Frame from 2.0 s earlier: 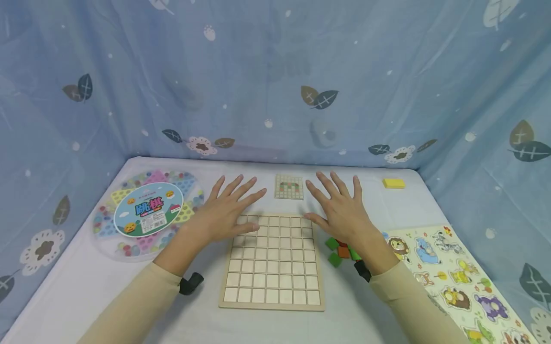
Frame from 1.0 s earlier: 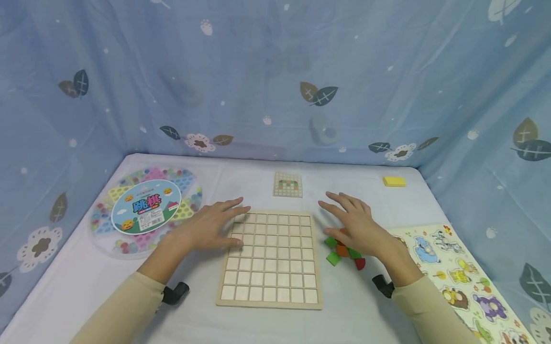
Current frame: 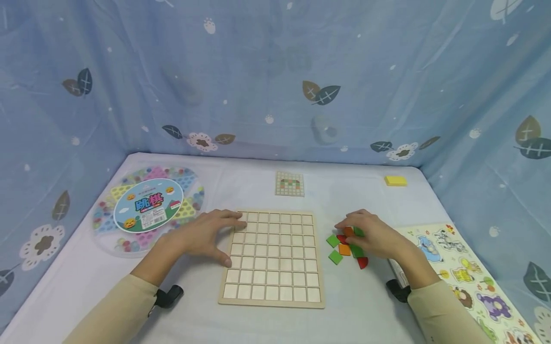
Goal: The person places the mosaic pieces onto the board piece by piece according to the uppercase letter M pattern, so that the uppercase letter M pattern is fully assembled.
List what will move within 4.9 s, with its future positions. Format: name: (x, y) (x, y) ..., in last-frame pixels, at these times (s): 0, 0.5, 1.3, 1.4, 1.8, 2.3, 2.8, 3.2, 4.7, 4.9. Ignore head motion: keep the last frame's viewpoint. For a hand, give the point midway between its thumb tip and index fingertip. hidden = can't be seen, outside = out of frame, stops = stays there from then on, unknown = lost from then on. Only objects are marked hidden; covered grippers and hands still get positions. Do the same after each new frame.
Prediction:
wooden grid board: (273, 256) (274, 255) (279, 244) stops
red quarter-circle mosaic piece: (342, 238) (342, 238) (341, 238) (341, 238) (341, 236) (336, 226) (318, 220) (301, 216) (265, 213) (261, 215)
right hand: (343, 238) (345, 241) (342, 243) (342, 243) (341, 240) (338, 230) (320, 225) (303, 218) (265, 215) (260, 217)

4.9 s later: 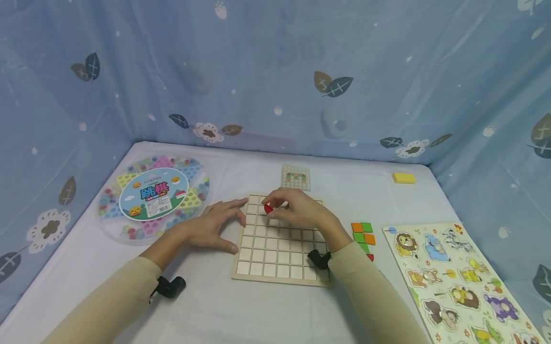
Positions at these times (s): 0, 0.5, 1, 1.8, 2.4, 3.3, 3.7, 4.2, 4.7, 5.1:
red quarter-circle mosaic piece: (268, 208) (263, 215) (261, 218) stops
right hand: (267, 210) (261, 218) (258, 219) (260, 223) (267, 221) (291, 217) (309, 219) (326, 224) (340, 227) (344, 235)

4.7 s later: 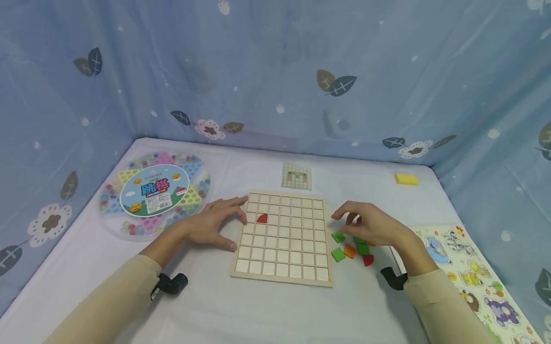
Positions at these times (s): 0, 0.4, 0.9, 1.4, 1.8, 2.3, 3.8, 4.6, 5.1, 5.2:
green square mosaic piece: (338, 237) (338, 237) (338, 237) (338, 234) (339, 235) (329, 224) (283, 206) (275, 214) stops
right hand: (340, 227) (345, 236) (341, 238) (338, 237) (340, 237) (331, 226) (284, 207) (274, 214) (273, 219) (273, 219)

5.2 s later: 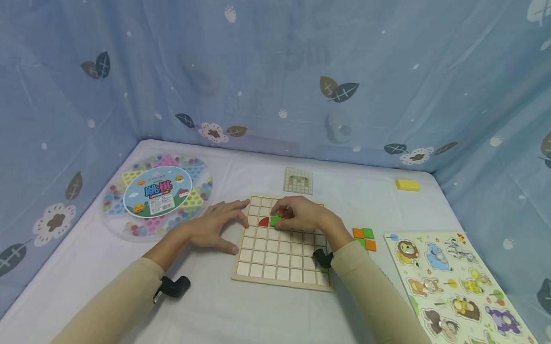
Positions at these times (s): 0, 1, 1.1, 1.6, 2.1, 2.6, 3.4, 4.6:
right hand: (275, 222) (280, 219) (280, 220) (288, 218) (308, 221) (323, 225) (340, 243) (349, 256)

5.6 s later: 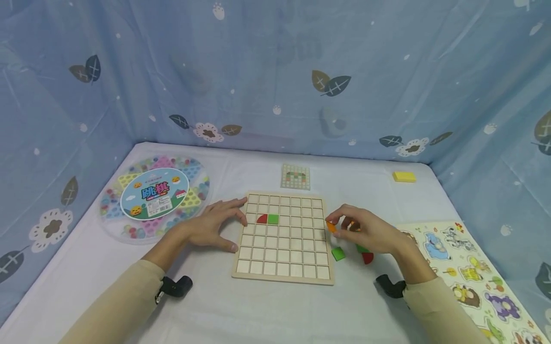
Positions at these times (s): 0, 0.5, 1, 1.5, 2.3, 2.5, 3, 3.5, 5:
orange square mosaic piece: (331, 227) (318, 214) (301, 212) (295, 212) (284, 216) stops
right hand: (334, 229) (320, 219) (303, 217) (296, 215) (283, 219) (282, 220) (281, 222) (282, 222) (300, 219)

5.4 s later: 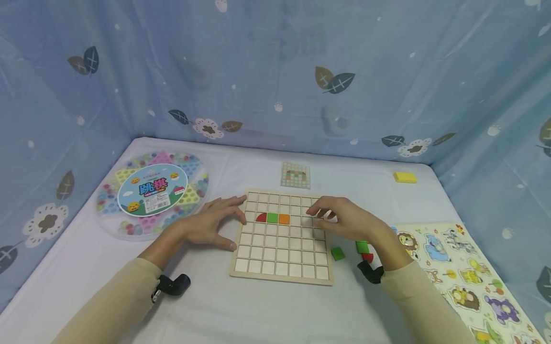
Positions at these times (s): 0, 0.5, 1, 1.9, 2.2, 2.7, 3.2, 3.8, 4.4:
green square mosaic piece: (337, 253) (337, 253) (337, 253) (337, 252) (335, 245) (327, 232) (318, 220) (307, 213) (301, 210)
right hand: (314, 222) (329, 236) (337, 249) (339, 253) (338, 246) (330, 234) (320, 221) (308, 215) (302, 212)

